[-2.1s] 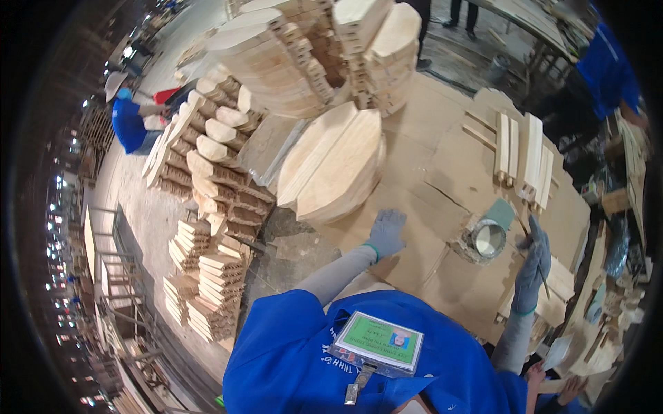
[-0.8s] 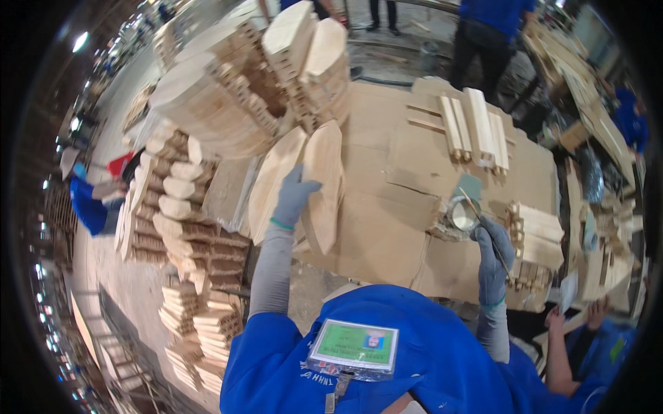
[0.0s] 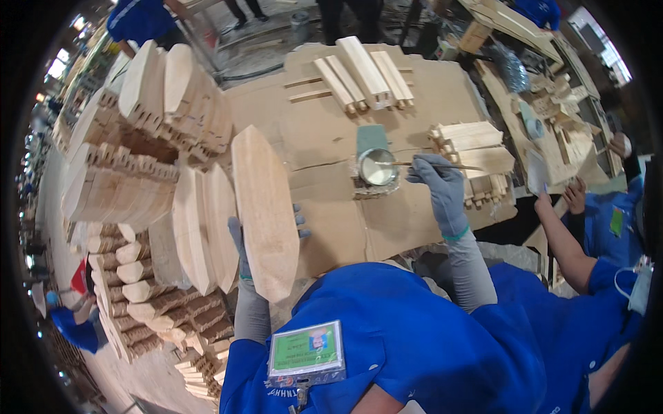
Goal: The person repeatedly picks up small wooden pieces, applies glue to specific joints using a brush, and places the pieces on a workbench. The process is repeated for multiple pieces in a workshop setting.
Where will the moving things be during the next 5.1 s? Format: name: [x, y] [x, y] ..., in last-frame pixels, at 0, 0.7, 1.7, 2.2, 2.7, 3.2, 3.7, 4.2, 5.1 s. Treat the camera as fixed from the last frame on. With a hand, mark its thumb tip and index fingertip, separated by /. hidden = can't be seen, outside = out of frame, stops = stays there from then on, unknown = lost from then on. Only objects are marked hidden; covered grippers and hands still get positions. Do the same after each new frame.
thin glue brush: [430, 166] [417, 171] [431, 176] [427, 201] [426, 203] [419, 217] [419, 211] [436, 149] [410, 183]
tapered wooden piece with slotted ends: [265, 212] [308, 231] [321, 226] [332, 232] [332, 231] [333, 230] [329, 230] [328, 233] [314, 227]
left hand: [241, 217]/[283, 198] [308, 277]/[283, 218] [316, 270]/[304, 217] [319, 290]/[316, 230] unknown
right hand: [421, 164]/[416, 158] [425, 165]/[421, 166] [437, 174]/[432, 169] [439, 193]/[437, 202] [424, 204]/[430, 203] [417, 217]/[424, 214] [418, 204]/[421, 205] [417, 156]/[417, 165] [411, 183]/[416, 186]

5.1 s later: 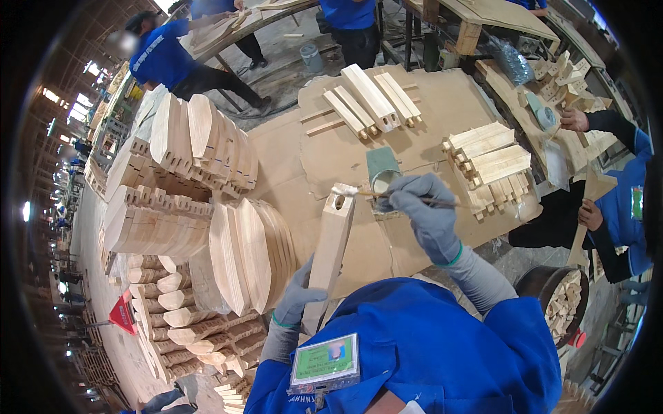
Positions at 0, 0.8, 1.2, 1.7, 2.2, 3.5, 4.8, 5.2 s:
thin glue brush: [399, 198] [409, 192] [437, 181] [418, 180] [420, 174] [363, 230] [399, 215] [368, 233]
tapered wooden piece with slotted ends: [329, 248] [322, 252] [291, 245] [308, 240] [319, 229] [324, 225] [328, 224] [332, 217]
left hand: [323, 295]/[331, 259] [315, 296]/[325, 261] [263, 232]/[304, 223] [289, 224]/[307, 221] [297, 215]/[312, 214] [304, 214]/[317, 207] [307, 208]/[324, 204] [313, 203]/[325, 201]
right hand: [400, 197]/[405, 199] [400, 194]/[401, 190] [428, 181]/[429, 180] [429, 177]/[427, 175] [433, 178]/[427, 173] [374, 229]/[377, 222] [387, 220]/[392, 217] [350, 246]/[358, 237]

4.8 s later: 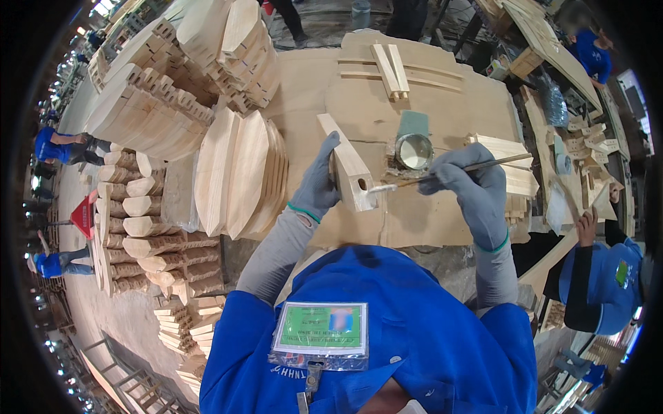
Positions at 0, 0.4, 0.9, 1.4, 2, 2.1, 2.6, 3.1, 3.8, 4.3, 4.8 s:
thin glue brush: [451, 173] [417, 178] [432, 172] [411, 216] [401, 221] [419, 210] [451, 184] [481, 176] [490, 162] [488, 145] [436, 131]
tapered wooden piece with slotted ends: [347, 162] [352, 157] [349, 155] [342, 155] [329, 156] [321, 155] [347, 152] [388, 168] [385, 169] [346, 152] [419, 90]
left hand: [334, 137]/[349, 141] [340, 136]/[348, 140] [335, 134]/[339, 136] [322, 126]/[342, 132] [306, 131]/[327, 136] [306, 136]/[321, 135] [341, 191]/[342, 125] [368, 212]/[381, 141] [369, 213]/[375, 153] [338, 181]/[351, 155] [379, 66]/[371, 64]
right hand: [438, 173]/[441, 173] [394, 185]/[403, 178] [413, 177]/[421, 172] [402, 223]/[414, 219] [392, 226]/[400, 223] [407, 217]/[416, 215] [460, 207]/[468, 203] [482, 185]/[493, 185] [488, 167]/[495, 170] [480, 151]/[481, 138] [425, 115]/[427, 89]

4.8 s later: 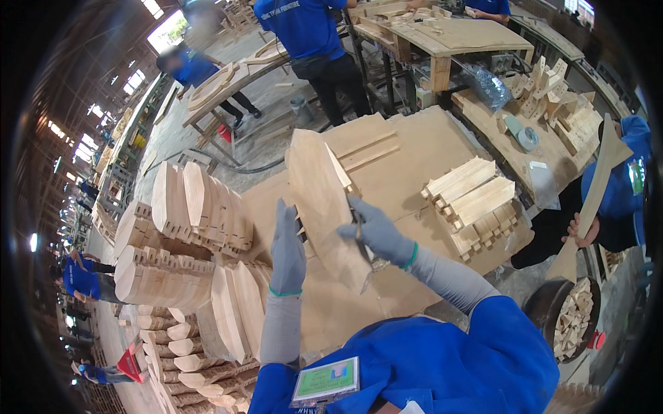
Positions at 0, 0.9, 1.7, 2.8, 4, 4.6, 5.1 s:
thin glue brush: [359, 233] hidden [393, 246] [394, 260] [386, 270] [358, 240] [359, 238]
tapered wooden piece with slotted ends: [326, 210] [385, 139] [380, 145] stops
tapered wooden piece with slotted ends: [226, 314] [226, 314] [266, 311] [332, 311] stops
left hand: [283, 215]/[286, 205] [249, 316]/[221, 313] [271, 323]/[258, 301] [328, 343]/[332, 305] [330, 345]/[332, 306] [326, 348]/[328, 305] [326, 347]/[325, 305]
right hand: [339, 229]/[337, 200] [383, 136]/[386, 123] [388, 247]/[391, 247] [406, 252]/[405, 260] [398, 267]/[398, 265] [344, 261]/[355, 254] [348, 257]/[356, 252]

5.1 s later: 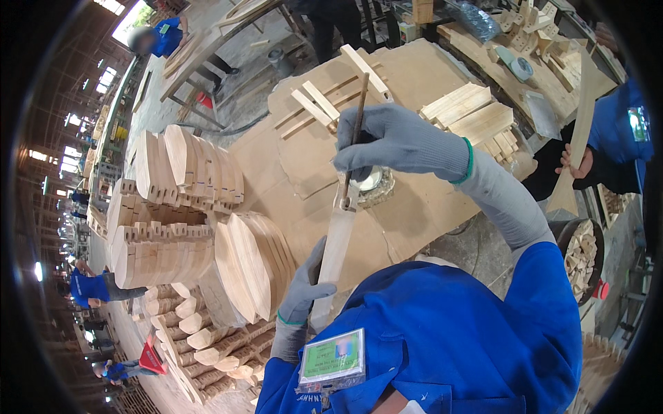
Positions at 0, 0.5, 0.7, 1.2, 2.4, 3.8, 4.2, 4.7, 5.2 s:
thin glue brush: [355, 140] [382, 193] [379, 210] [403, 210] [391, 165] [368, 210] [377, 221] [384, 221] [375, 216]
tapered wooden piece with slotted ends: [336, 246] [322, 246] [320, 247] [324, 248] [287, 257] [320, 219] stops
left hand: [334, 289]/[327, 243] [320, 280]/[329, 244] [319, 282]/[329, 247] [321, 287]/[326, 244] [263, 242]/[296, 234] [292, 205]/[313, 194] [294, 205]/[318, 196] [294, 203]/[318, 200] [294, 210]/[314, 203]
right hand: [345, 163]/[354, 158] [383, 197]/[389, 194] [378, 219]/[384, 213] [388, 214]/[394, 209] [385, 167]/[388, 166] [381, 191]/[388, 195] [386, 218]/[391, 209] [388, 221]/[391, 212] [384, 201]/[389, 198]

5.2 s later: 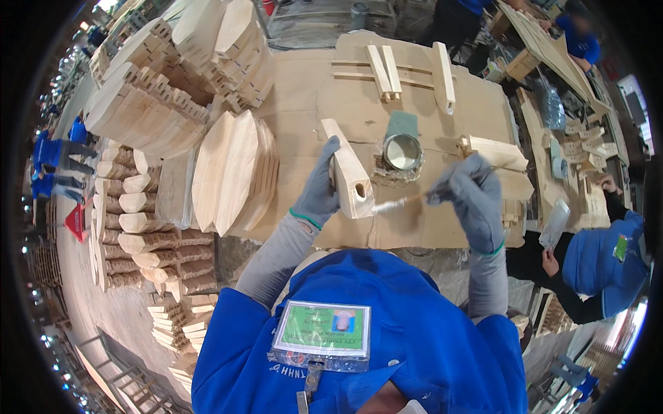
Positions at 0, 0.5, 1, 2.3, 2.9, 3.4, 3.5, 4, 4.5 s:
thin glue brush: [430, 194] [416, 195] [423, 184] [409, 186] [408, 183] [414, 203] [414, 204] [408, 194] [415, 194]
tapered wooden piece with slotted ends: [348, 168] [347, 170] [348, 168] [342, 173] [342, 167] [339, 165] [338, 164] [332, 159] [330, 153]
left hand: [333, 140]/[350, 147] [334, 145]/[349, 148] [331, 143]/[346, 144] [326, 146]/[347, 150] [327, 139]/[347, 144] [324, 137]/[342, 140] [324, 137]/[343, 139] [317, 133]/[333, 136] [308, 128]/[325, 135]
right hand: [447, 186]/[453, 187] [394, 200]/[402, 196] [398, 193]/[409, 185] [427, 182]/[427, 181] [415, 192]/[425, 188] [418, 206]/[426, 201] [414, 209]/[423, 205] [427, 206]/[438, 204] [419, 209]/[430, 207]

